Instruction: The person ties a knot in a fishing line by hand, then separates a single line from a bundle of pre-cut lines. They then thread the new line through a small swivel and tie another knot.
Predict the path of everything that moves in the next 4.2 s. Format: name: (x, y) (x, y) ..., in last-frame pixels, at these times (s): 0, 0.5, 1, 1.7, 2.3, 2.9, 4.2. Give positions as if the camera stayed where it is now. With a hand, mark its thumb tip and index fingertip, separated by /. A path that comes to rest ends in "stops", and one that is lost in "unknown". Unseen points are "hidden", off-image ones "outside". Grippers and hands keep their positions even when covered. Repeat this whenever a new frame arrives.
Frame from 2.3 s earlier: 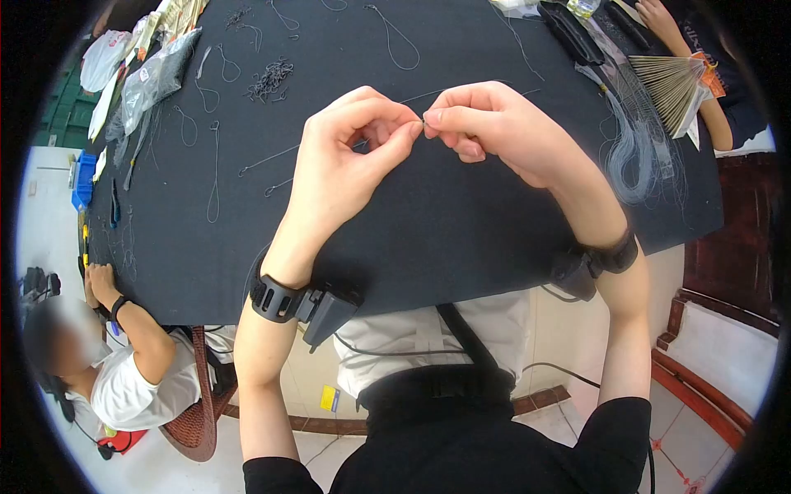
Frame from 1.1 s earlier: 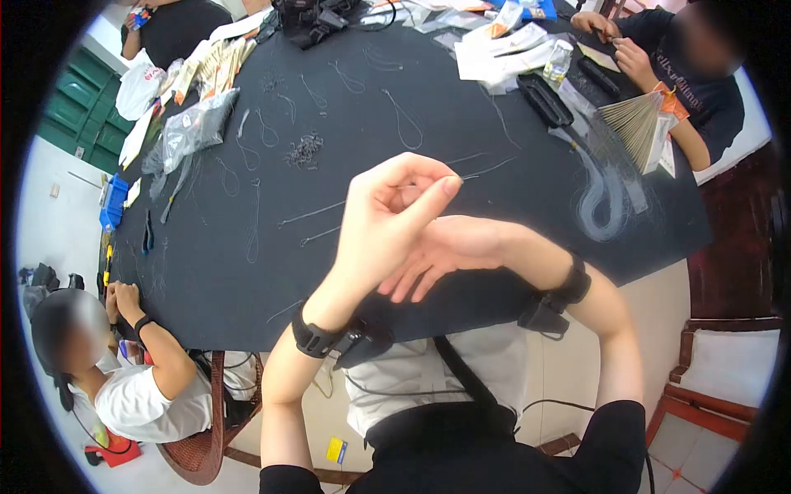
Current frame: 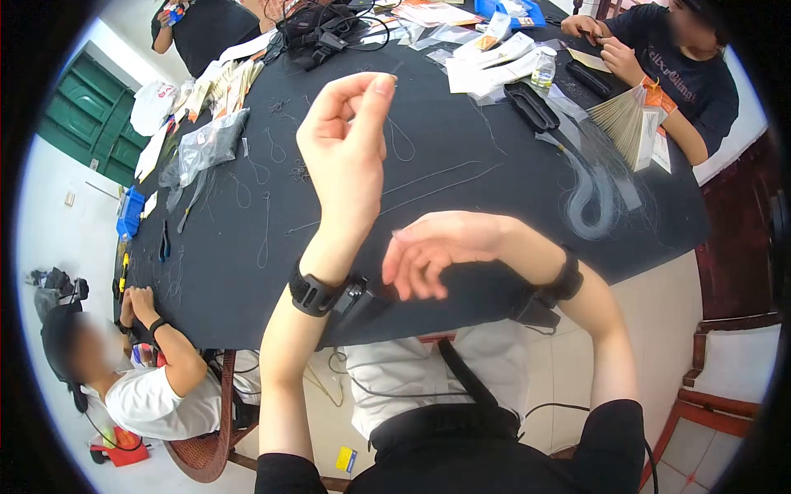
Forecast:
thin grey fishing line: (398, 80) (468, 132) (440, 162) (431, 164) (417, 211) (410, 226) (405, 232)
left hand: (383, 80)/(388, 76) (453, 140)/(453, 136) (412, 169)/(414, 166) (381, 187)/(383, 187) (392, 215)/(391, 207) (399, 231)/(402, 222) (391, 222)/(392, 216)
right hand: (396, 233)/(391, 281) (436, 136)/(405, 146) (497, 111)/(481, 110) (513, 104)/(497, 104) (429, 190)/(438, 211) (423, 227)/(431, 242) (411, 220)/(420, 228)

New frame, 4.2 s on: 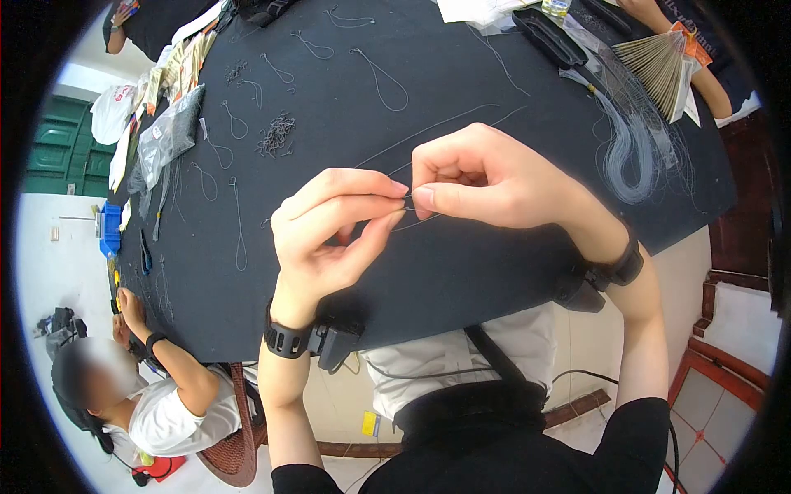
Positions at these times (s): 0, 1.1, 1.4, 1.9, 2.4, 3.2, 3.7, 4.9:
thin grey fishing line: (414, 225) (413, 210) (421, 201) (406, 218) (421, 212) (449, 222) stops
small dark metal swivel: (408, 203) (408, 196) (411, 197) (393, 176) (406, 180) (426, 202) stops
left hand: (392, 210)/(393, 204) (395, 204)/(395, 198) (397, 210)/(400, 202) (381, 185)/(379, 181) (390, 190)/(396, 185) (413, 208)/(417, 205) stops
right hand: (421, 208)/(434, 215) (420, 189)/(431, 190) (417, 175)/(424, 176) (405, 192)/(415, 196) (422, 177)/(430, 186) (423, 168)/(430, 188) (416, 162)/(424, 183) (424, 176)/(426, 191)

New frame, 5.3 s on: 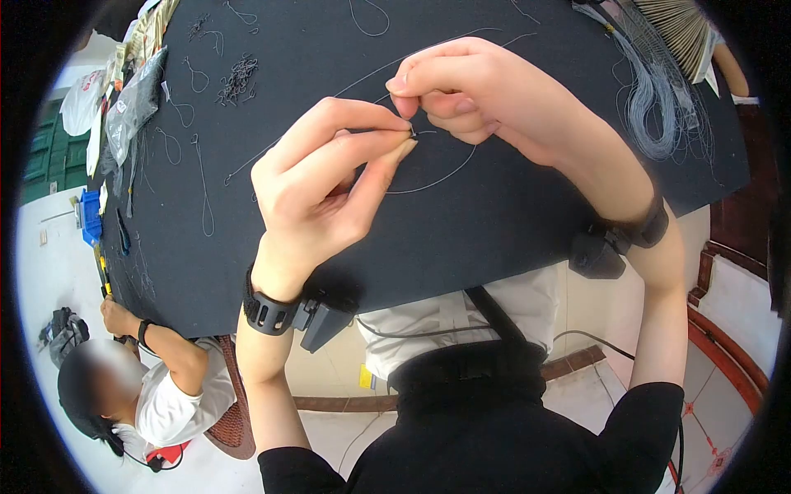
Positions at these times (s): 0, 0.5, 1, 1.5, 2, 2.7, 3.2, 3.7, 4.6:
thin grey fishing line: (445, 178) (444, 168) (420, 162) (439, 170) (441, 170) (435, 143) (445, 162) (443, 172) (436, 141)
small dark metal swivel: (413, 133) (417, 136) (376, 99) (395, 113) (416, 128) (395, 110) (405, 118) (416, 128) (390, 106)
left hand: (394, 145)/(398, 140) (396, 148)/(404, 141) (362, 112)/(363, 103) (391, 142)/(398, 135) (396, 139)/(400, 134) (377, 119)/(381, 113) (395, 139)/(405, 129) (395, 139)/(402, 130) (373, 114)/(376, 107)
right hand: (400, 84)/(420, 118) (399, 87)/(417, 119) (401, 131)/(421, 150) (401, 118)/(414, 147) (400, 87)/(416, 117) (413, 114)/(436, 139) (399, 99)/(410, 133) (401, 82)/(417, 118) (430, 110)/(438, 138)

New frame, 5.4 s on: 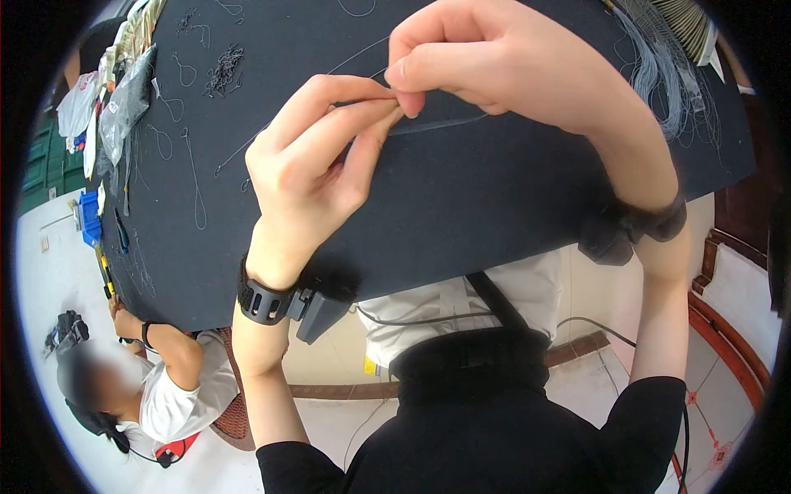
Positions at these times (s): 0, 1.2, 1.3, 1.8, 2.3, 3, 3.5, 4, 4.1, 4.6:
thin grey fishing line: (438, 126) (413, 128) (422, 129) (430, 136) (404, 130) (413, 131) (416, 115) (404, 130) (406, 131) (424, 121)
small dark metal swivel: hidden hidden hidden (395, 102) (360, 77) (372, 83) (381, 87) (385, 91) (386, 92) (391, 96)
left hand: (377, 115)/(388, 105) (362, 112)/(366, 102) (368, 114)/(373, 104) (377, 118)/(379, 105) (342, 94)/(343, 86) (368, 107)/(373, 98) (360, 100)/(366, 91) (359, 102)/(360, 94) (362, 102)/(358, 95) (370, 113)/(374, 102)
right hand: (405, 70)/(435, 109) (382, 98)/(391, 115) (384, 85)/(393, 110) (378, 55)/(385, 88) (385, 108)/(398, 121) (374, 90)/(402, 114) (407, 78)/(430, 98) (388, 94)/(401, 109) (387, 96)/(397, 108) (367, 60)/(384, 84)

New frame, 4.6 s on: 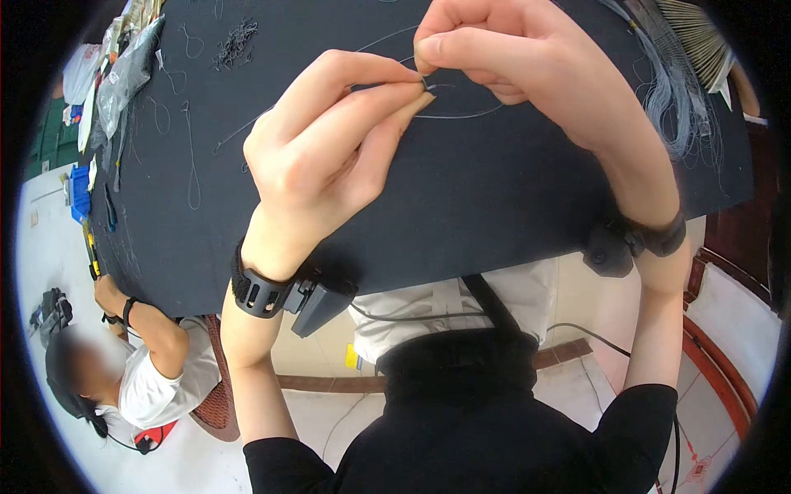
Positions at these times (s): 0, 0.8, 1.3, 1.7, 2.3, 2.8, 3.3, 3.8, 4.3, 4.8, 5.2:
thin grey fishing line: (460, 116) (425, 123) (378, 105) (398, 122) (412, 116) (417, 107) (413, 105) (412, 74) (435, 125) outside outside
small dark metal swivel: (428, 86) (391, 58) (344, 31) (385, 43) (398, 53) (399, 56) (400, 59) (339, 35) (383, 53) hidden hidden
left hand: (402, 101)/(411, 90) (366, 72)/(373, 58) (323, 47)/(324, 35) (368, 60)/(365, 45) (380, 71)/(384, 58) (394, 79)/(391, 71) (386, 71)/(385, 63) (324, 33)/(333, 26) (365, 48)/(375, 46) (327, 43)/(348, 41) (328, 45)/(348, 42)
right hand: (411, 45)/(422, 73) (404, 86)/(408, 101) (413, 42)/(379, 29) (430, 34)/(389, 29) (412, 41)/(396, 63) (418, 57)/(417, 70) (434, 36)/(428, 54) (436, 22)/(431, 16) (417, 27)/(424, 40) outside unknown

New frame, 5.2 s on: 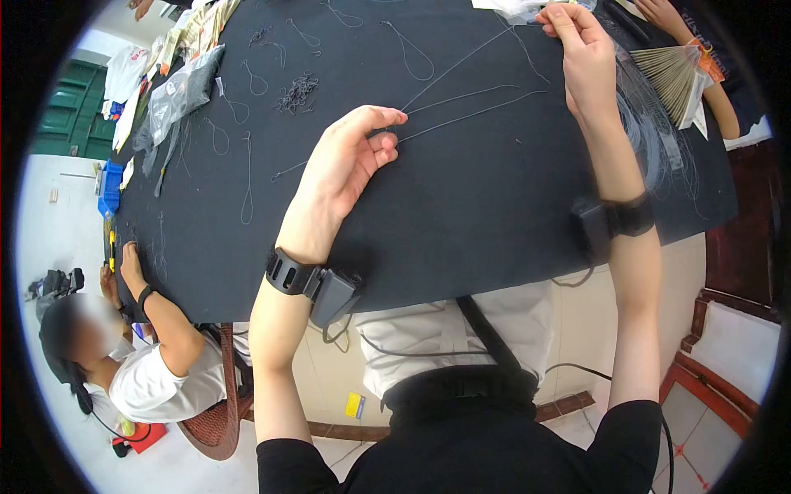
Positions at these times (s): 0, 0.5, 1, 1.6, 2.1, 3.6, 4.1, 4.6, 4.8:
thin grey fishing line: (465, 59) (477, 56) (481, 55) (501, 56) (503, 64) (511, 83) (510, 83) (509, 79) (503, 77)
small dark metal swivel: hidden hidden hidden hidden (413, 115) (424, 130) (422, 122) (417, 117) (410, 114)
left hand: (383, 110)/(396, 109) (384, 113)/(393, 115) (383, 112)/(392, 116) (383, 113)/(391, 117) (396, 115)/(406, 119) (412, 131)/(420, 129) (409, 126)/(414, 121) (407, 124)/(414, 109) (397, 119)/(401, 87)
right hand: (553, 7)/(545, 16) (577, 1)/(569, 10) (592, 3)/(583, 9) (636, 15)/(624, 17) (636, 19)/(624, 17) (633, 22)/(633, 32) (644, 22)/(642, 32) stops

